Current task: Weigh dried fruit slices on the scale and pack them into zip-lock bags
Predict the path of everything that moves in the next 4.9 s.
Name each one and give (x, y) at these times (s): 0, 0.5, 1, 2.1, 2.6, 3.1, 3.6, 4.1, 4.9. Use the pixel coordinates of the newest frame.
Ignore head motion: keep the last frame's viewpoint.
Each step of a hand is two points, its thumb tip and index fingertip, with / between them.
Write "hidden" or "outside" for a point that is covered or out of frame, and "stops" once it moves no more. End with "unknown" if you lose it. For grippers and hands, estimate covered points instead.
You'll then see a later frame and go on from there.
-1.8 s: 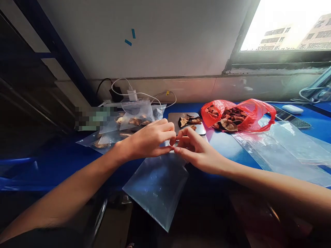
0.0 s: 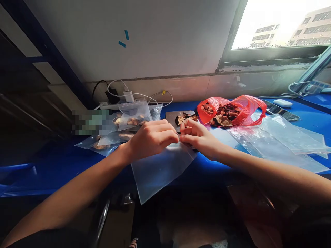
clear zip-lock bag: (159, 165) (153, 164) (146, 160) (142, 141) (143, 140) (150, 142) (151, 140) (149, 141) (148, 141)
dried fruit slices: (185, 118) (185, 118) (185, 118) (185, 118) (185, 118) (185, 118) (185, 118) (181, 118) (181, 130)
left hand: (179, 140)/(178, 143) (174, 139)/(174, 144) (171, 136)/(172, 140) (165, 157)/(170, 105) (167, 158)/(178, 114) (176, 161)/(183, 111) (174, 156)/(178, 109) (175, 156)/(176, 107) (172, 148)/(172, 105)
right hand: (179, 141)/(182, 133) (181, 151)/(180, 150) (171, 156)/(169, 143) (187, 133)/(180, 128) (188, 133)/(177, 131) (183, 134)/(177, 140) (189, 116)/(186, 109) (189, 126)/(187, 122) (178, 134)/(174, 131)

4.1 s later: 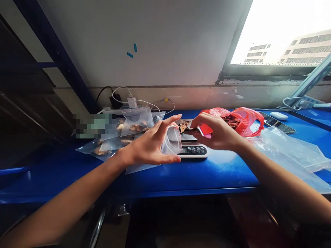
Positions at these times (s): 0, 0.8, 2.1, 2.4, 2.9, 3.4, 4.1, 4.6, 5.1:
clear zip-lock bag: (154, 148) (152, 148) (153, 155) (152, 158) (172, 155) (172, 183) (177, 183) (165, 150) (132, 124)
dried fruit slices: (186, 127) (185, 139) hidden (149, 164) (178, 158) (181, 191) (186, 189) (175, 156) (138, 130)
left hand: (178, 164)/(182, 117) (176, 156)/(177, 114) (182, 155)/(178, 115) (182, 148)/(174, 113) (165, 124)/(163, 119) (178, 139)/(184, 123) (178, 138)/(186, 126) (161, 116)/(163, 116) (119, 96)/(113, 96)
right hand: (193, 134)/(190, 131) (181, 142)/(176, 138) (176, 142)/(178, 148) (173, 150)/(181, 159) (190, 131)/(190, 122) (183, 143)/(180, 144) (182, 143)/(182, 145) (188, 127)/(187, 128) (215, 90)/(215, 92)

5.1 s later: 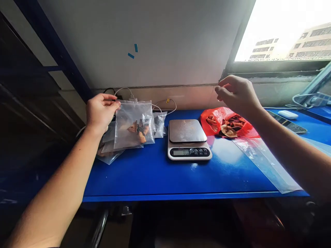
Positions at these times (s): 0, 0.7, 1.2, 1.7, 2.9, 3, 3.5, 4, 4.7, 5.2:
dried fruit slices: (139, 131) (137, 124) stops
dried fruit slices: hidden hidden hidden hidden hidden hidden hidden hidden (233, 115) (232, 106)
right hand: (218, 89)/(218, 91) (228, 92)/(226, 95) (129, 182)/(134, 166) (194, 142)/(180, 134) (234, 126)/(231, 125) (231, 129)/(227, 126) (274, 101)/(238, 101) (216, 129)/(215, 129) (232, 107)/(230, 108) (229, 101)/(226, 98)

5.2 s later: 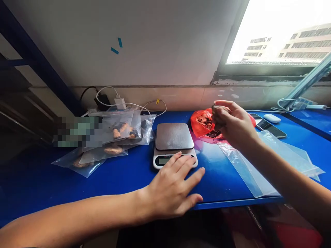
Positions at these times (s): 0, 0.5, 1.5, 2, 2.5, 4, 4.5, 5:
dried fruit slices: (219, 117) (194, 136) (175, 140) stops
left hand: (201, 201)/(204, 174) (200, 195)/(200, 164) (199, 205)/(191, 202) unknown
right hand: (216, 112)/(214, 108) (190, 128)/(189, 125) (191, 124)/(188, 124) (219, 123)/(219, 125) (212, 128)/(210, 128) unknown

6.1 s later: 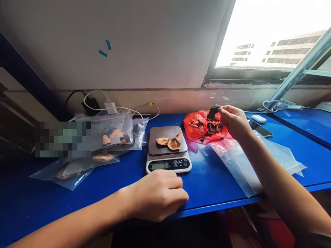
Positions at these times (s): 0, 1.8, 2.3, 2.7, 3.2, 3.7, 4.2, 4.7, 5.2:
single dried fruit slice: (214, 112) (172, 136) stops
clear zip-lock bag: hidden hidden (251, 165) (251, 165) (251, 165) (245, 168) (245, 175) (207, 218) (213, 229)
left hand: (178, 200)/(182, 206) (179, 205)/(182, 211) (179, 205)/(181, 211) (180, 204)/(180, 209) (179, 204)/(180, 208) (180, 207)/(181, 209) (178, 199)/(186, 202) (176, 181)/(180, 175) (172, 175)/(174, 177)
right hand: (218, 110)/(214, 115) (199, 125)/(197, 127) (199, 125)/(198, 127) unknown

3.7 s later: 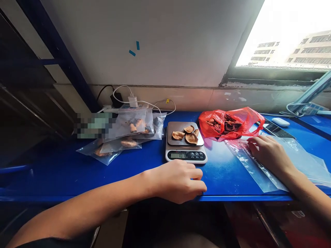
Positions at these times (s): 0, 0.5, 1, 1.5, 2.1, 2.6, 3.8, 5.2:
clear zip-lock bag: (264, 164) (266, 163) (239, 177) (245, 185) (229, 197) (195, 160) (171, 142) (167, 138)
left hand: (196, 190)/(197, 193) (199, 179)/(206, 183) (197, 164)/(201, 160) (193, 159)/(195, 162) (191, 205)/(198, 208) (194, 151)/(183, 120) (176, 148)/(172, 119) (173, 142)/(165, 113)
right hand: (249, 146)/(249, 147) (249, 139)/(247, 138) (203, 159)/(205, 160) (203, 159)/(207, 161) (210, 181)/(211, 189) (203, 149)/(203, 152) (194, 133)/(198, 127) (177, 147)/(175, 136)

